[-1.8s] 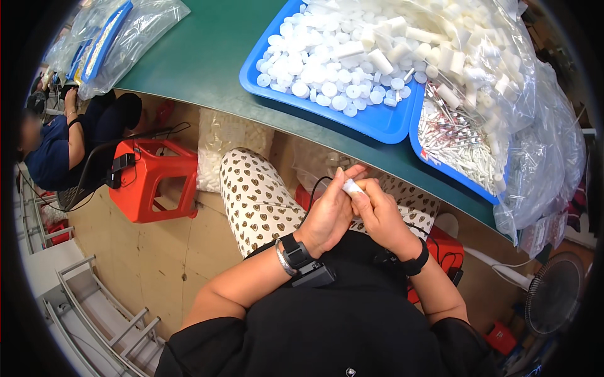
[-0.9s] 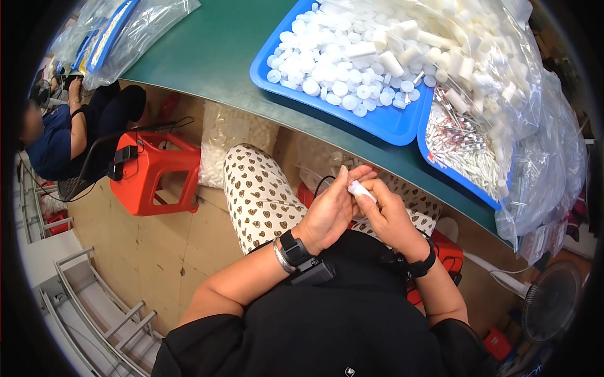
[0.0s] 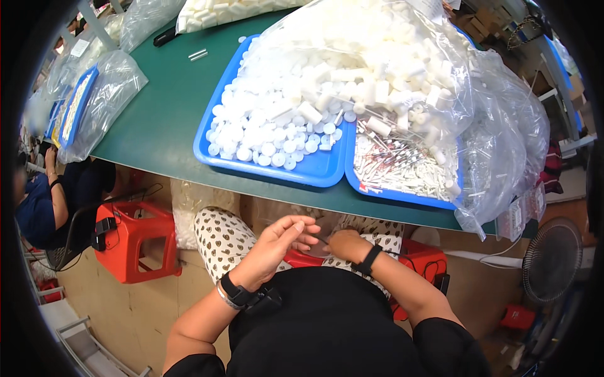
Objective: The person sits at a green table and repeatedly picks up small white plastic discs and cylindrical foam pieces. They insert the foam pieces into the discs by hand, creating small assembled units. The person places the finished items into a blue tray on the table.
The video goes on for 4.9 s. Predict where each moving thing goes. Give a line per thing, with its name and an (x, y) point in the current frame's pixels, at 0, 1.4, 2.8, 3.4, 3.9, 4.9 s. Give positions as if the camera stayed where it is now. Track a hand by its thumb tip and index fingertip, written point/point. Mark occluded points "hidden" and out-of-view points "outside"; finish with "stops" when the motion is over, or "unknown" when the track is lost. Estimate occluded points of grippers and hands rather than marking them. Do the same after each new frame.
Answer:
white plastic disc: hidden (327, 201) (335, 213) (346, 214) (337, 216) (329, 199)
thin metal pin with white tip: hidden (351, 213) (345, 222) (349, 218) (352, 229) (352, 209)
left hand: (299, 222)/(312, 221) (315, 193)/(335, 194) (325, 207)/(342, 208) (336, 214)/(352, 214) (324, 209)/(339, 208) (318, 198)/(331, 188)
right hand: (324, 250)/(333, 247) (363, 220)/(368, 218) (356, 227)/(360, 226) (353, 221)/(353, 224) (404, 181)/(406, 176) (377, 219)/(378, 212)

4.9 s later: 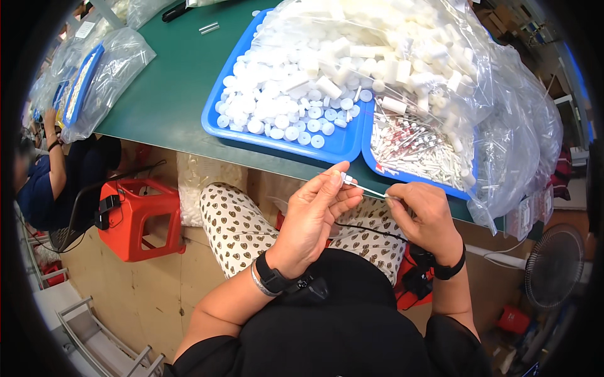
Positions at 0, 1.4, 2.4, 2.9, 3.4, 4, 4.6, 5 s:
white plastic disc: (343, 177) (369, 198) (358, 205) (352, 208) (341, 209) (336, 200) (342, 218) (340, 207)
thin metal pin with white tip: (367, 189) (382, 219) (368, 225) (370, 231) (370, 221) (369, 208) hidden hidden
white foam cylinder: hidden (418, 187) (363, 221) (365, 222) (353, 217) (355, 205) (352, 219) (354, 209)
clear plastic tube: hidden hidden hidden hidden hidden (379, 209) (356, 220) (357, 210)
left hand: (333, 175)/(346, 166) (363, 195)/(376, 188) (351, 201)/(363, 202) (360, 215)/(364, 198) (360, 214)/(363, 205) (349, 196)/(358, 196) (361, 228)/(372, 197) (339, 197)/(360, 174)
right hand: (393, 202)/(394, 195) (423, 195)/(417, 181) (370, 219)/(367, 211) (400, 195)/(398, 190) (481, 150)/(481, 135) (382, 221)/(382, 200) (357, 227)/(352, 210) (349, 215)/(352, 196)

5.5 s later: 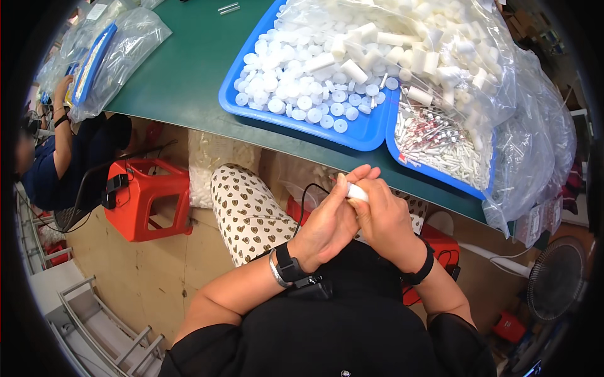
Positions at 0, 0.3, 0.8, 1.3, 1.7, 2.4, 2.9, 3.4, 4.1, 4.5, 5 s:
white plastic disc: (348, 190) (349, 195) (339, 193) (336, 204) (335, 200) hidden hidden hidden hidden hidden hidden
white foam cylinder: (359, 193) (354, 199) (350, 199) (339, 208) (345, 208) hidden hidden hidden hidden hidden hidden
clear plastic tube: (361, 194) (356, 200) (352, 199) (340, 208) (346, 209) hidden hidden hidden hidden hidden hidden
thin metal pin with white tip: hidden hidden hidden hidden hidden hidden hidden (417, 163) (381, 199) stops
left hand: (342, 175)/(368, 167) (339, 180)/(367, 176) (328, 184)/(359, 179) (328, 190)/(354, 191) (325, 183)/(349, 185) (334, 187)/(339, 185) (352, 117)/(360, 102) (366, 120)/(368, 106) (352, 177)/(363, 172) (349, 177)/(363, 174) (365, 190)/(371, 181)
right hand: (355, 202)/(358, 185) (353, 206)/(355, 191) (344, 201)/(345, 191) (338, 207)/(338, 204) (347, 194)/(336, 214) (373, 207)/(373, 196) (413, 122)/(416, 119) (422, 172)/(426, 169) (392, 207)/(395, 208) stops

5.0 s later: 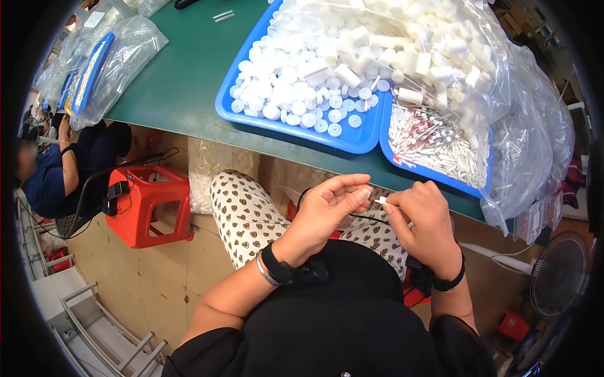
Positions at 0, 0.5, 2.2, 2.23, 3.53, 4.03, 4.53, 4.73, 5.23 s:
white plastic disc: (366, 192) (369, 192) (361, 180) (366, 184) (381, 196) (370, 210) (372, 208) (368, 209) (359, 213)
thin metal pin with white tip: (379, 200) (372, 195) (376, 188) (379, 191) (390, 218) (371, 231) (378, 224) (379, 225) (380, 236)
white foam cylinder: hidden hidden hidden hidden (401, 196) (380, 210) (374, 220) (378, 219) (371, 226)
left hand: (361, 192)/(367, 183) (360, 192)/(376, 192) (356, 181)/(365, 172) (359, 183)/(368, 173) (377, 194)/(391, 187) (370, 209)/(376, 204) (366, 206)/(374, 197) (373, 216)/(378, 197) (371, 209)/(377, 212)
right hand: (391, 206)/(395, 206) (376, 200)/(379, 200) (393, 199)/(395, 193) (391, 199)/(393, 194) (407, 201)/(397, 192) (386, 211)/(379, 203) (382, 219)/(379, 210) (389, 219)/(392, 211) (493, 155)/(490, 140)

